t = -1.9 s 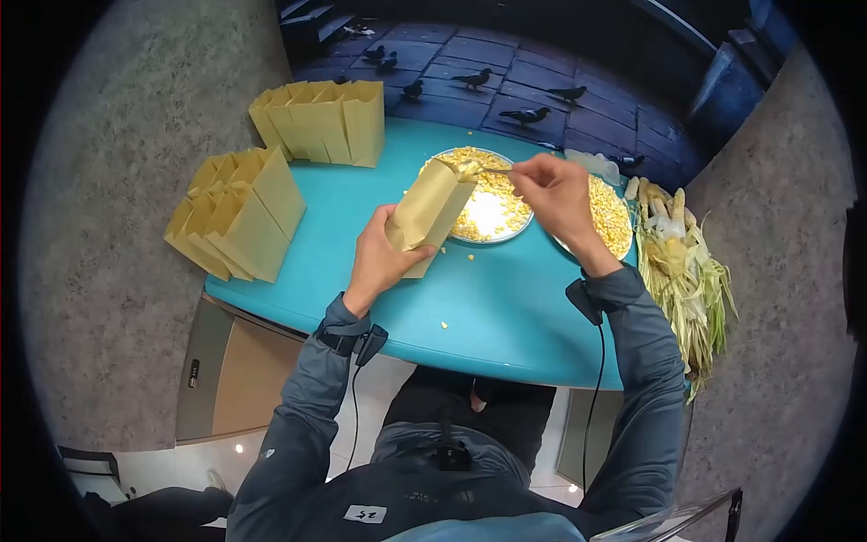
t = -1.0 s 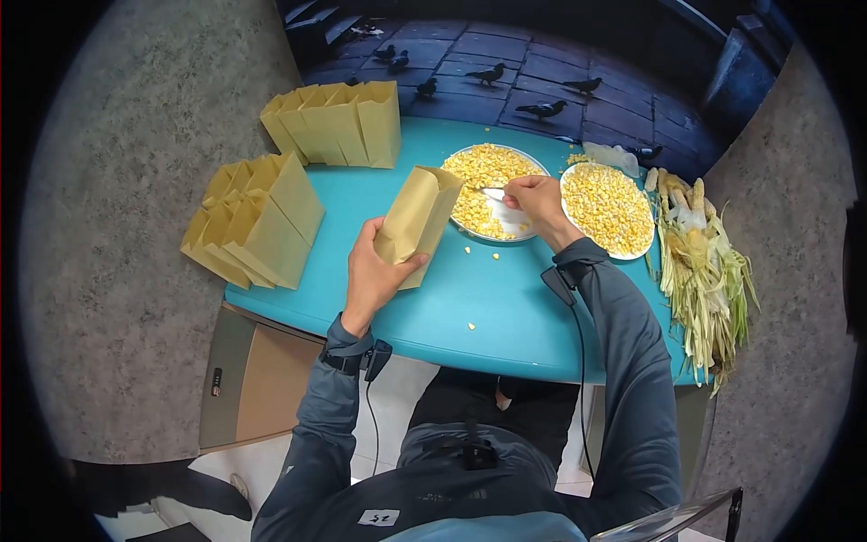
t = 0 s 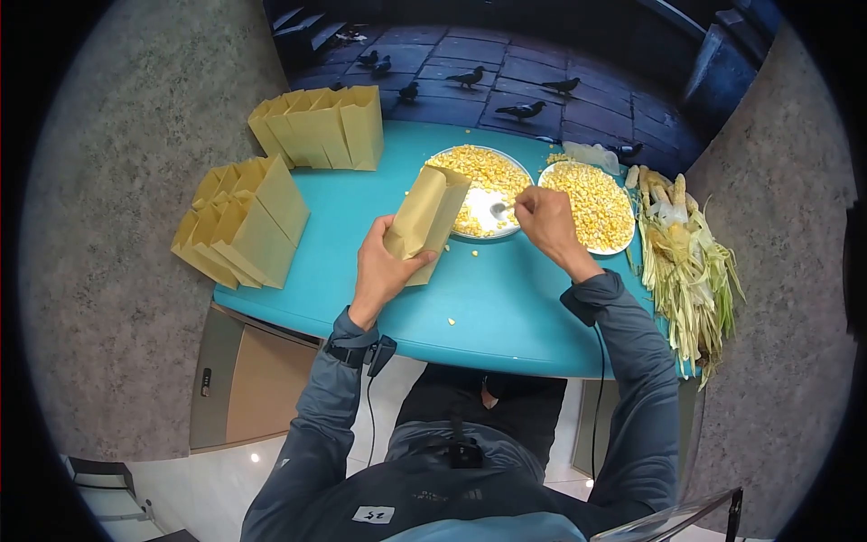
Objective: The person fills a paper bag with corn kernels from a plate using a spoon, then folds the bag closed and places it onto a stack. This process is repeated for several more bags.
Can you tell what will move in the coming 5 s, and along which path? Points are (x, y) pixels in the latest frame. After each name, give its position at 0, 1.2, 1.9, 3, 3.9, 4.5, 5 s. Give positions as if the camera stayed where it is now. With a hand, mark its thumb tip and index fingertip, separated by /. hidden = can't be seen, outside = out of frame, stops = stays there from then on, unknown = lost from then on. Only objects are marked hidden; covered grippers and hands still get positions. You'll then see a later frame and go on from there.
brown paper bag: (427, 221) (382, 253) (332, 261) (281, 250) stops
brown paper bag: (362, 129) (362, 129) (362, 129) (356, 132) (407, 291) (363, 265) (331, 307)
metal spoon: (511, 207) (497, 219) stops
left hand: (432, 255)/(405, 222) (391, 288)/(349, 233) (327, 291)/(307, 284) (322, 289)/(299, 289) (421, 326)/(364, 270) (410, 300)/(361, 261) (377, 333)/(357, 322)
right hand: (520, 206)/(518, 204) (385, 281)/(393, 199) (308, 246)/(314, 236) (347, 108)/(348, 100) (468, 334)/(459, 324) (549, 262)/(557, 247) (518, 230)/(531, 232)

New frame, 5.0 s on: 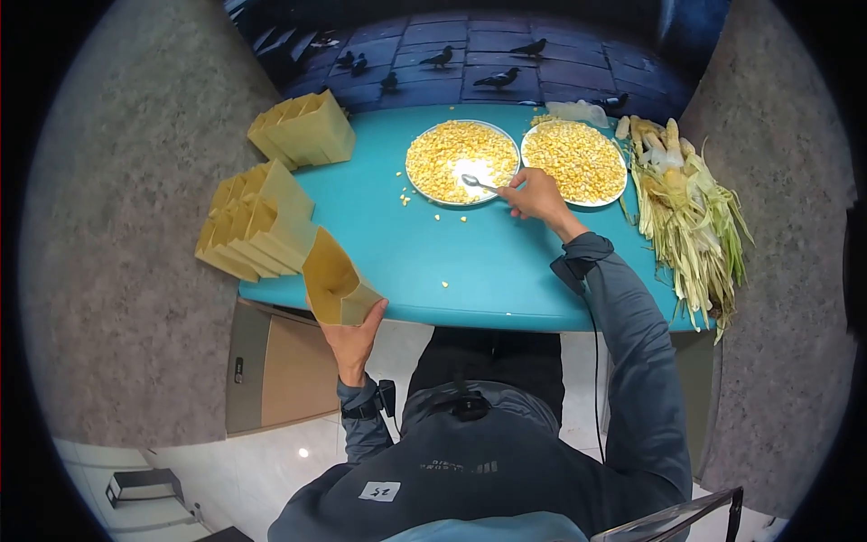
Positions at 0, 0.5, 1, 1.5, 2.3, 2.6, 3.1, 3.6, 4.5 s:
brown paper bag: (337, 283) (325, 328) (341, 306) (346, 287) (374, 220) (376, 225) (382, 211) (391, 196) (400, 181)
metal spoon: (482, 186) (483, 184) (480, 183) (482, 171) (475, 114) (470, 137) (494, 117) (483, 144) (506, 147)
left hand: (375, 300)/(356, 292) (370, 346)/(319, 326) (378, 333)/(326, 304) (378, 315)/(330, 284) (384, 258)/(352, 226) (384, 261)/(353, 229) (384, 247)/(351, 216) (387, 229)/(357, 196) (402, 212)/(369, 187)
right hand: (499, 191)/(514, 191) (504, 178)/(521, 186) (503, 186)/(512, 191) (494, 162)/(499, 162) (477, 105)/(480, 102) (476, 130)/(476, 129) (498, 109)/(499, 107) (490, 136)/(492, 139) (515, 132)/(517, 134)

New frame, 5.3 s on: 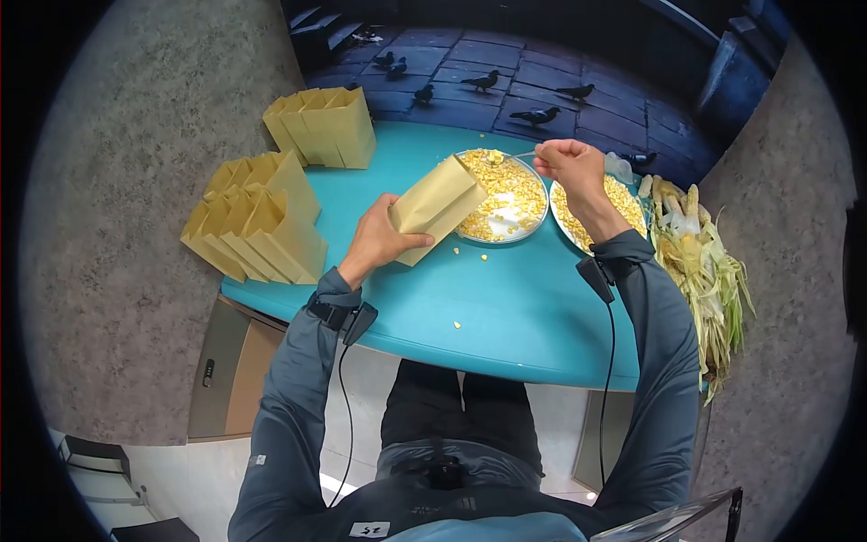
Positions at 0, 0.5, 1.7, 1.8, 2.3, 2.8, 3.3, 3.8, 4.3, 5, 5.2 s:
brown paper bag: (436, 207) (438, 207) (425, 216) (431, 211) (444, 210) (422, 216) (437, 212) (429, 212) (421, 217) (439, 215) (428, 214)
metal spoon: (519, 156) (551, 168) (516, 181) (520, 171) (534, 166) (504, 186) (512, 162) (545, 191) (500, 192) (500, 164) (532, 184)
right hand: (539, 146)/(541, 148) (557, 162)/(559, 161) (535, 176)/(535, 177) (540, 166)/(541, 167) (548, 161)/(549, 160) (516, 181)/(518, 183) (536, 154)/(537, 158) (558, 177)/(558, 177) (515, 187)/(517, 188) (518, 168)/(517, 166) (543, 175)/(546, 175)

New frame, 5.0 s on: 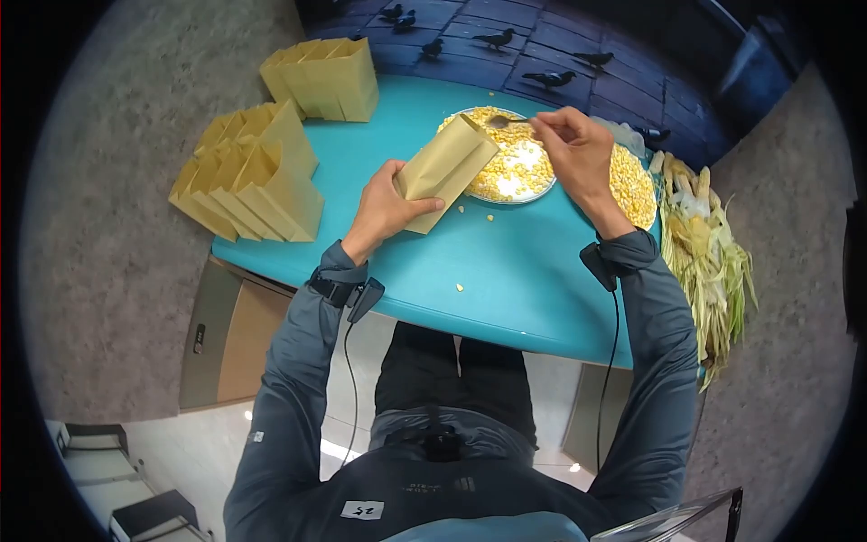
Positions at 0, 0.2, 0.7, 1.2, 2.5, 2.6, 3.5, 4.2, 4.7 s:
brown paper bag: (446, 171) (434, 169) (424, 171) (455, 166) (452, 167) (454, 168) (425, 170) (433, 169) (421, 171)
metal spoon: (516, 121) (545, 146) (510, 147) (507, 130) (515, 123) (514, 117) (518, 139) (545, 140) (505, 147)
left hand: (442, 205)/(414, 173) (431, 203)/(402, 173) (418, 205)/(389, 175) (451, 201)/(420, 168) (447, 203)/(419, 170) (450, 202)/(422, 170) (423, 205)/(394, 171) (436, 204)/(405, 172) (422, 206)/(392, 174)
right hand: (536, 126)/(534, 123) (558, 137)/(560, 138) (532, 142)/(532, 144) (532, 128)/(532, 127) (545, 118)/(546, 119) (541, 118)/(540, 119) (542, 136)/(542, 138) (559, 135)/(561, 136) (521, 143)/(523, 145)

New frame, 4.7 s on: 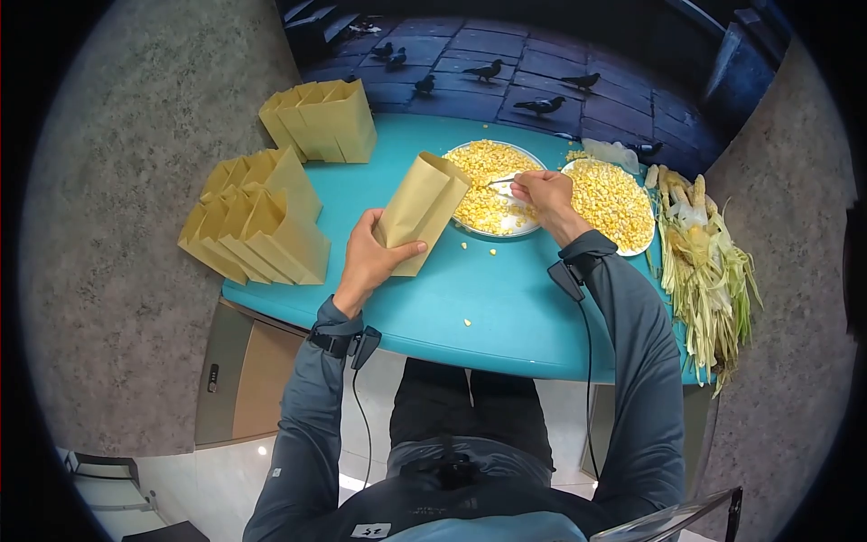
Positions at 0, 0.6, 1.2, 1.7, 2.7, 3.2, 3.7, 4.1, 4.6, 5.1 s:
brown paper bag: (421, 211) (454, 202) (426, 205) (432, 208) (419, 209) (436, 207) (443, 206) (427, 209) (439, 210) (434, 208)
metal spoon: (501, 180) (506, 155) (498, 187) (520, 160) (498, 186) (517, 151) (530, 176) (498, 192) (523, 154) (537, 175)
left hand: (424, 246)/(394, 216) (455, 236)/(424, 206) (429, 238)/(398, 212) (432, 243)/(401, 213) (422, 244)/(392, 216) (435, 242)/(403, 213) (442, 239)/(413, 212) (429, 244)/(399, 215) (439, 244)/(408, 213) (438, 244)/(407, 216)
right hand: (516, 175)/(518, 176) (524, 156)/(525, 156) (515, 181)/(517, 182) (543, 155)/(543, 156) (513, 183)/(515, 184) (540, 149)/(540, 150) (545, 166)/(546, 164) (513, 185)/(515, 187) (545, 149)/(546, 151) (548, 168)/(549, 168)

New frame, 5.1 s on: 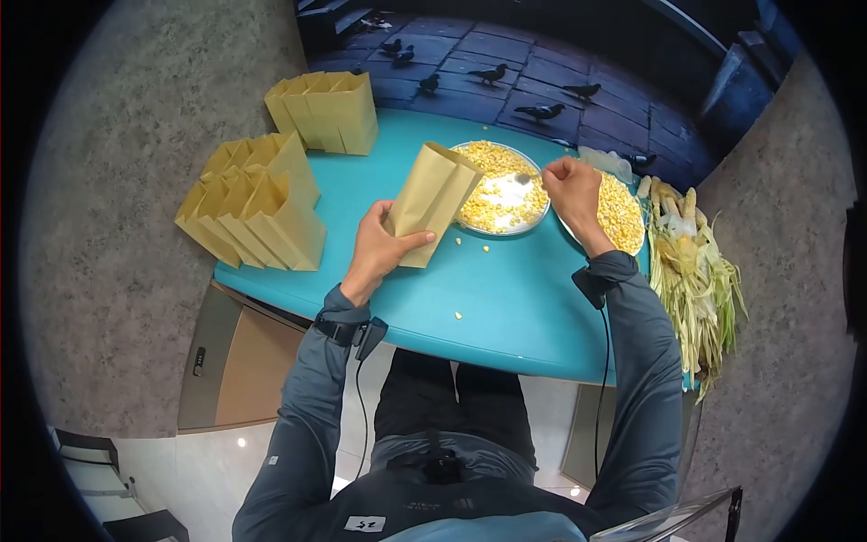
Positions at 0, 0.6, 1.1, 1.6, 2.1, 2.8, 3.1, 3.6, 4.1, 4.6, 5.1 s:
brown paper bag: (432, 202) (415, 206) (446, 203) (422, 204) (417, 206) (452, 204) (434, 205) (423, 204) (415, 209) (447, 210) (425, 210)
metal spoon: (534, 176) (499, 182) (501, 166) (514, 202) (508, 183) (542, 175) (545, 194) (530, 199) (495, 191) (525, 165) (530, 185)
left hand: (434, 237)/(405, 208) (418, 239)/(389, 210) (446, 237)/(418, 207) (424, 238)/(396, 210) (419, 239)/(390, 209) (454, 237)/(425, 208) (436, 237)/(408, 210) (423, 237)/(396, 211) (416, 242)/(389, 214) (444, 243)/(415, 212) (426, 241)/(399, 213)
right hand: (545, 170)/(546, 170) (516, 180)/(518, 179) (523, 163)/(522, 163) (533, 191)/(535, 194) (528, 181)/(529, 181) (557, 173)/(559, 172) (555, 197)/(555, 197) (544, 202)/(542, 205) (514, 189)/(514, 191) (549, 164)/(549, 164) (544, 179)/(546, 181)

